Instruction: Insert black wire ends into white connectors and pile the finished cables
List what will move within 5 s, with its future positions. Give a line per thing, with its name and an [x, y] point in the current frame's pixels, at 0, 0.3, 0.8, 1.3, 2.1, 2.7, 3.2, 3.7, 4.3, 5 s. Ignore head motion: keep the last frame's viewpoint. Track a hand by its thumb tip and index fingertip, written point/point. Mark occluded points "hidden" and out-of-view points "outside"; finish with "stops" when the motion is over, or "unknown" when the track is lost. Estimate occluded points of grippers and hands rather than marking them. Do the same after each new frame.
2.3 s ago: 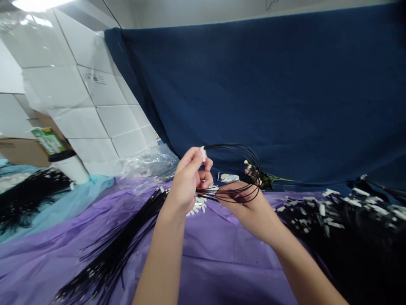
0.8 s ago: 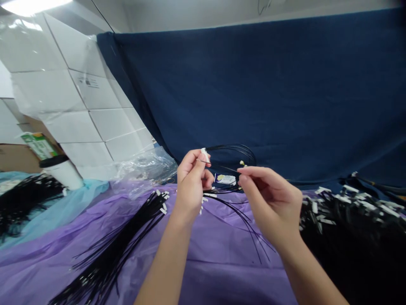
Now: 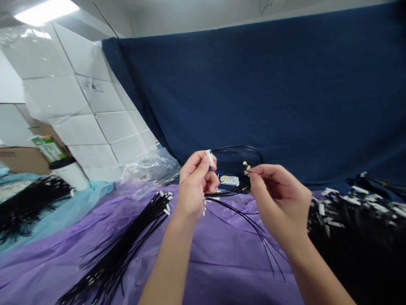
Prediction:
black wire bundle with white connectors: [233, 174] [238, 181] [239, 189] [240, 198] [236, 189] [227, 172] [227, 171] [221, 170] [208, 165] [227, 171]
left hand: [212, 155]/[213, 164] [218, 160]/[219, 168] [221, 164]/[220, 175] [228, 166]/[225, 179] [223, 162]/[221, 172] [203, 156]/[202, 164] [206, 157]/[204, 166] [200, 155]/[197, 166] [185, 153]/[182, 164] [202, 153]/[200, 165]
right hand: [253, 178]/[249, 175] [260, 176]/[253, 174] [260, 182]/[249, 182] [241, 185]/[240, 186] [246, 181]/[243, 177] [225, 197]/[221, 200] [228, 194]/[228, 198] [235, 207]/[236, 210] [248, 204]/[247, 212] [293, 170]/[302, 166]

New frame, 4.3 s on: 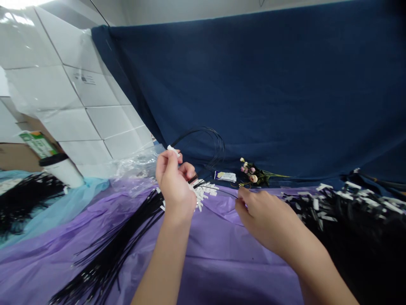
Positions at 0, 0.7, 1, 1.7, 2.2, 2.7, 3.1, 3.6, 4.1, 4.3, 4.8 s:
black wire bundle with white connectors: [203, 161] [222, 167] [228, 168] [233, 167] [231, 168] [231, 172] [233, 176] [235, 183] [233, 184] [226, 172] [208, 160]
left hand: [179, 148]/[176, 159] [197, 149]/[194, 161] [205, 151]/[203, 163] [204, 149]/[206, 156] [205, 149]/[207, 156] [205, 150]/[206, 160] [212, 154]/[214, 163] [223, 159]/[224, 169] [221, 158]/[222, 167] [203, 152]/[203, 161] [183, 150]/[183, 156]
right hand: [243, 200]/[242, 207] [289, 165]/[298, 160] [257, 172]/[259, 160] [254, 184]/[252, 191] [254, 182]/[254, 187] [255, 172]/[248, 179] [257, 170]/[252, 167] [239, 173]/[238, 174] [237, 174]/[236, 174] [246, 177]/[254, 170] [225, 184]/[222, 186]

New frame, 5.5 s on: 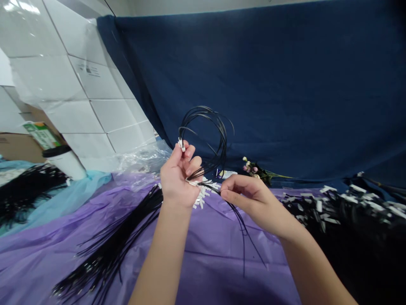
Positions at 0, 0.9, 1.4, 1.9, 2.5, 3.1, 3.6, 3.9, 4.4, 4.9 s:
black wire bundle with white connectors: [208, 151] [234, 167] [213, 157] [234, 166] [236, 165] [235, 165] [237, 167] [238, 169] [242, 178] [227, 166]
left hand: [182, 143]/[187, 147] [206, 148]/[207, 154] [191, 146]/[193, 152] [214, 147]/[213, 155] [214, 147]/[215, 154] [215, 147]/[214, 155] [216, 148]/[215, 157] [218, 148]/[220, 156] [229, 154]/[231, 163] [207, 148]/[206, 156]
right hand: [222, 192]/[224, 201] [229, 179]/[226, 176] [277, 156]/[288, 149] [254, 167]/[253, 172] [257, 167]/[259, 173] [257, 167]/[257, 172] [259, 166]/[258, 168] [258, 167]/[253, 167] [246, 173]/[244, 172] [252, 178]/[251, 173]

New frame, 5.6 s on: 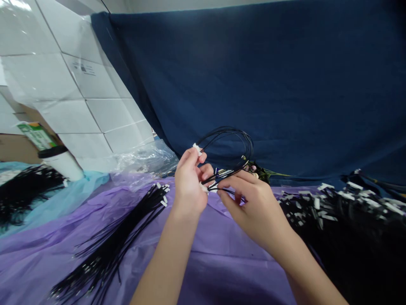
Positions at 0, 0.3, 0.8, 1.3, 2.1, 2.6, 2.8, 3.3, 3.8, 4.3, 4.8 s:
black wire bundle with white connectors: [225, 159] [224, 159] [211, 154] [218, 156] [234, 162] [233, 163] [234, 165] [234, 165] [236, 168] [243, 177] [239, 171]
left hand: [202, 147]/[199, 155] [202, 145]/[199, 158] [189, 142]/[187, 155] [196, 142]/[195, 155] [211, 145]/[209, 155] [212, 146]/[212, 154] [212, 146]/[210, 157] [211, 146]/[209, 159] [214, 147]/[215, 157] [230, 153]/[231, 162] [217, 148]/[220, 156]
right hand: [225, 190]/[217, 192] [225, 192]/[221, 194] [235, 193]/[234, 198] [261, 159]/[259, 151] [251, 165]/[251, 171] [253, 166]/[252, 170] [255, 167]/[252, 168] [256, 168]/[252, 171] [255, 169]/[251, 171] [248, 172]/[243, 174] [251, 170]/[248, 166]

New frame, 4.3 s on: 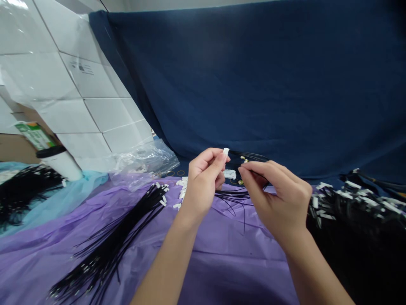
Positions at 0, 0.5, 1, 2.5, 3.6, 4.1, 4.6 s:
black wire bundle with white connectors: [240, 176] [237, 170] [199, 146] [223, 161] [239, 168] [241, 172] [227, 161]
left hand: [228, 152]/[229, 161] [215, 148]/[218, 156] [164, 140]/[170, 146] [196, 141]/[197, 150] [217, 148]/[220, 155] [222, 149]/[224, 157] [204, 142]/[205, 150]
right hand: [245, 171]/[241, 173] [248, 170]/[246, 165] [229, 187]/[227, 193] [268, 175]/[269, 169] [241, 173]/[237, 172] [244, 172]/[237, 173] [253, 171]/[250, 161]

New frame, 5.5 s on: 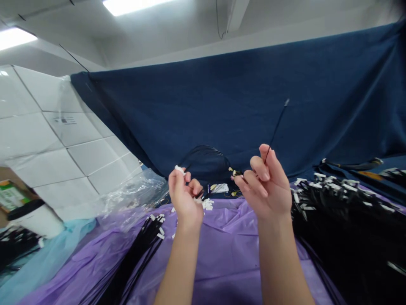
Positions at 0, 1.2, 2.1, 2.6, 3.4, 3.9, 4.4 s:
black wire bundle with white connectors: [207, 170] [220, 179] [219, 178] [220, 179] [224, 179] [223, 180] [217, 173]
left hand: [182, 166]/[183, 172] [195, 170]/[199, 172] [196, 169]/[199, 172] [198, 169]/[203, 171] [206, 171]/[211, 174] [203, 172]/[208, 175] [189, 166]/[191, 170]
right hand: [266, 150]/[255, 149] [229, 169]/[228, 169] [230, 170]/[229, 170] [231, 170]/[229, 173] [222, 174]/[221, 186] [218, 178]/[224, 195] [220, 177]/[225, 157]

